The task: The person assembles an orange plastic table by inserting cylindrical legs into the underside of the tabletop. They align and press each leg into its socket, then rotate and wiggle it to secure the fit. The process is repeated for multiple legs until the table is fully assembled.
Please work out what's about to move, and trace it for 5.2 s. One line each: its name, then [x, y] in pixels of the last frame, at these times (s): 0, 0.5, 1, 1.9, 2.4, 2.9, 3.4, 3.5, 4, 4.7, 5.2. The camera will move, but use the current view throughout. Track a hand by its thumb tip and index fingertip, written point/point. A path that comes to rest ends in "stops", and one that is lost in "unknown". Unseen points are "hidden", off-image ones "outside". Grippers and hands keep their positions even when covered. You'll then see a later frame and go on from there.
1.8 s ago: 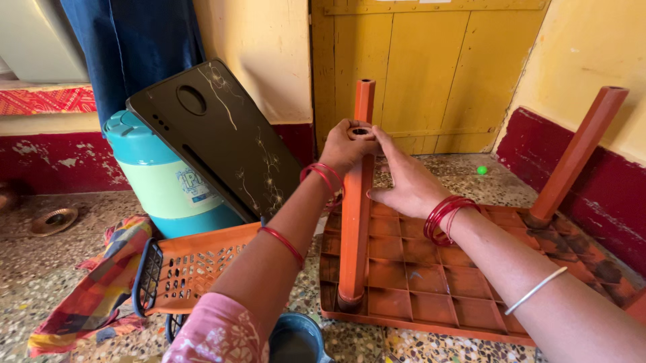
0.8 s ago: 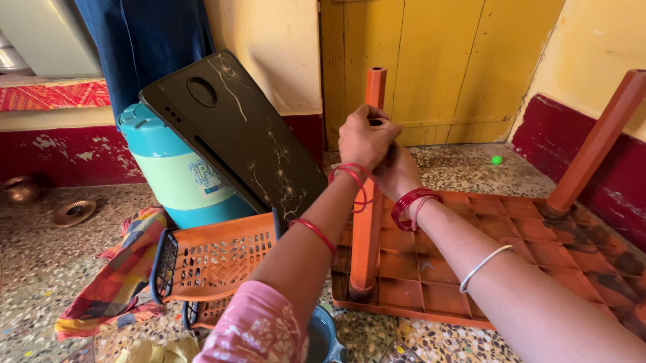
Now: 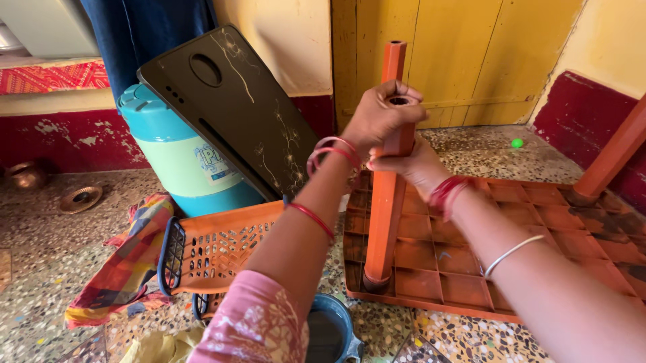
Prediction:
left hand: [427, 110]/[420, 99] [431, 107]/[421, 96] [428, 107]/[417, 97] [415, 159]/[401, 148] [417, 180]/[398, 162] [413, 133]/[404, 114] [430, 107]/[417, 99] [427, 116]/[420, 104] [423, 114]/[413, 107] [429, 120]/[413, 107] [398, 171]/[390, 152]
right hand: [373, 164]/[377, 147] [371, 158]/[386, 139] [368, 173]/[379, 158] [378, 241]/[384, 231] [374, 213]/[382, 208] [371, 191]/[380, 168] [376, 162]/[382, 145] [376, 170]/[378, 146] [368, 164]/[380, 144] [379, 152]/[394, 140] [355, 203]/[383, 167]

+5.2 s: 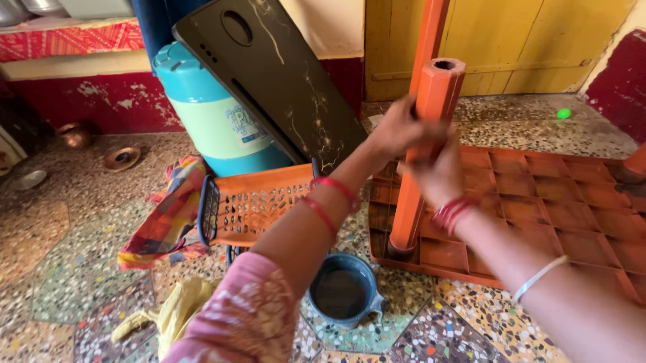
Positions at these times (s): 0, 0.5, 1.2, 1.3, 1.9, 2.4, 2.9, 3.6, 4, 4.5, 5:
orange plastic table leg: [420, 163] [426, 151] [426, 151] [426, 151] [426, 151] [435, 150] [420, 148] [426, 151] [417, 147] [417, 156] [424, 154]
orange two-tier rack with blue sides: [258, 210] [258, 210] [199, 216] [190, 212] [187, 209] [195, 209] stops
blue plastic mug: [342, 289] [342, 289] [313, 256] [305, 242] [290, 220] [291, 214] stops
left hand: [444, 130]/[437, 111] [335, 232]/[338, 212] [266, 226]/[264, 213] [259, 225]/[256, 210] [266, 221]/[263, 198] [441, 143]/[413, 91] [449, 136]/[412, 102] [439, 168]/[419, 138] [434, 172]/[417, 147] [427, 195]/[409, 168] [430, 197]/[417, 171]
right hand: [396, 163]/[427, 128] [346, 290]/[370, 216] [308, 292]/[317, 229] [302, 273]/[313, 215] [290, 249]/[299, 202] [409, 66]/[417, 57] [407, 51]/[422, 45] [410, 85]/[432, 55] [403, 87]/[424, 58] [403, 97]/[427, 79] [410, 108]/[416, 87]

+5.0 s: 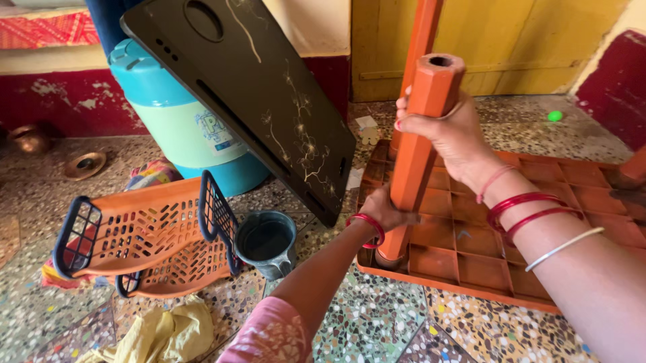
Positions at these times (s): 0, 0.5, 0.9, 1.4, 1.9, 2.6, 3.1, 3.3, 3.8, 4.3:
orange plastic table leg: [412, 166] [413, 172] [410, 171] [413, 171] [413, 170] [417, 167] [413, 172] stops
left hand: [420, 217]/[405, 186] [433, 178]/[416, 137] [445, 151]/[412, 134] [447, 159]/[440, 123] [447, 146]/[412, 132] [454, 144]/[440, 117] [455, 132]/[418, 105] [459, 149]/[445, 115] [462, 140]/[453, 115] [463, 142]/[431, 103]
right hand: [397, 121]/[404, 96] [405, 122]/[415, 102] [401, 89]/[431, 69] [413, 104]/[422, 73] [402, 83]/[435, 55] [414, 101]/[421, 62] [409, 80]/[435, 52] [414, 89]/[431, 63] [421, 91]/[436, 53] [420, 88]/[432, 65]

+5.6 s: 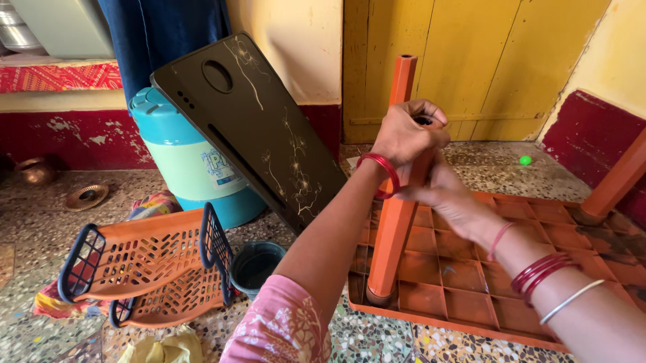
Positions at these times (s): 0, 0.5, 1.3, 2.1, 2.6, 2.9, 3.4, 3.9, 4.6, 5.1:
left hand: [443, 136]/[440, 124] [451, 136]/[442, 109] [450, 126]/[414, 102] [444, 142]/[446, 116] [447, 135]/[435, 129] [451, 141]/[422, 123] [437, 172]/[426, 159] [431, 168]/[405, 151] [421, 226]/[411, 191] [412, 226]/[401, 202]
right hand: [401, 190]/[411, 145] [401, 174]/[399, 154] [429, 144]/[416, 139] [399, 187]/[397, 166] [385, 183]/[402, 161] [379, 240]/[388, 211] [380, 266]/[382, 249] [375, 234]/[380, 228] [385, 298]/[386, 264] [372, 310]/[383, 277]

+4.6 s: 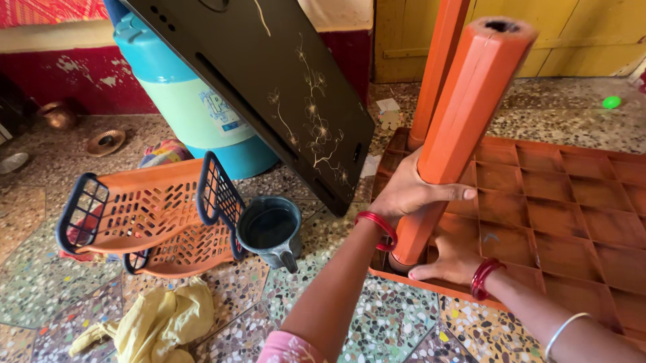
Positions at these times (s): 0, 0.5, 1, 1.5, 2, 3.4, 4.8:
orange plastic table leg: [441, 161] [447, 162] [446, 161] [439, 152] [404, 146] [572, 144] [611, 111]
left hand: [471, 197]/[460, 147] [458, 195]/[444, 162] [468, 188]/[446, 154] [468, 163]/[421, 137] [440, 162]/[408, 148] [419, 261]/[407, 226] [381, 230]/[375, 223]
right hand: [412, 273]/[415, 233] [395, 281]/[410, 245] [400, 276]/[416, 245] [402, 275]/[414, 243] [421, 268]/[420, 236] [463, 213]/[458, 204] [488, 217]/[490, 207]

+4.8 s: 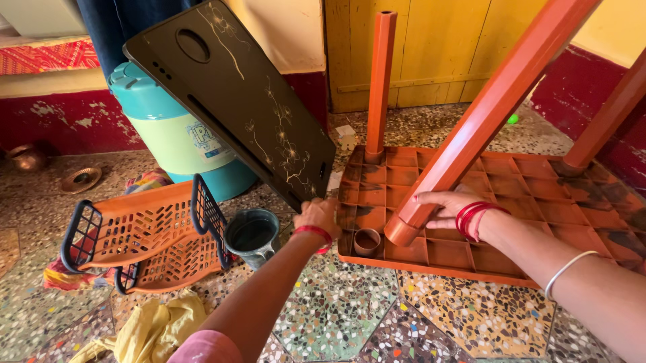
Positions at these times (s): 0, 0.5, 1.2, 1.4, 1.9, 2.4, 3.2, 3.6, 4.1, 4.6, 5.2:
orange plastic table leg: [485, 116] [452, 114] [389, 184] [390, 201] [348, 205] [297, 243] [351, 289] [308, 288] [295, 277] stops
left hand: [346, 219]/[341, 215] [387, 177]/[376, 166] [429, 117]/[396, 81] [439, 127]/[407, 96] [391, 126]/[372, 90] [268, 130]/[258, 131] [305, 253]/[301, 243] [323, 258]/[321, 235] [330, 256]/[329, 220] [383, 250]/[379, 212] [421, 246]/[426, 208]
right hand: [421, 198]/[425, 193] [407, 221]/[406, 206] [390, 239]/[387, 219] [390, 227]/[389, 204] [374, 203]/[377, 169] [335, 272]/[349, 242] [362, 297]/[369, 280] [334, 267]/[335, 252] [338, 254]/[337, 233] [400, 265]/[389, 222] [479, 263]/[468, 217]

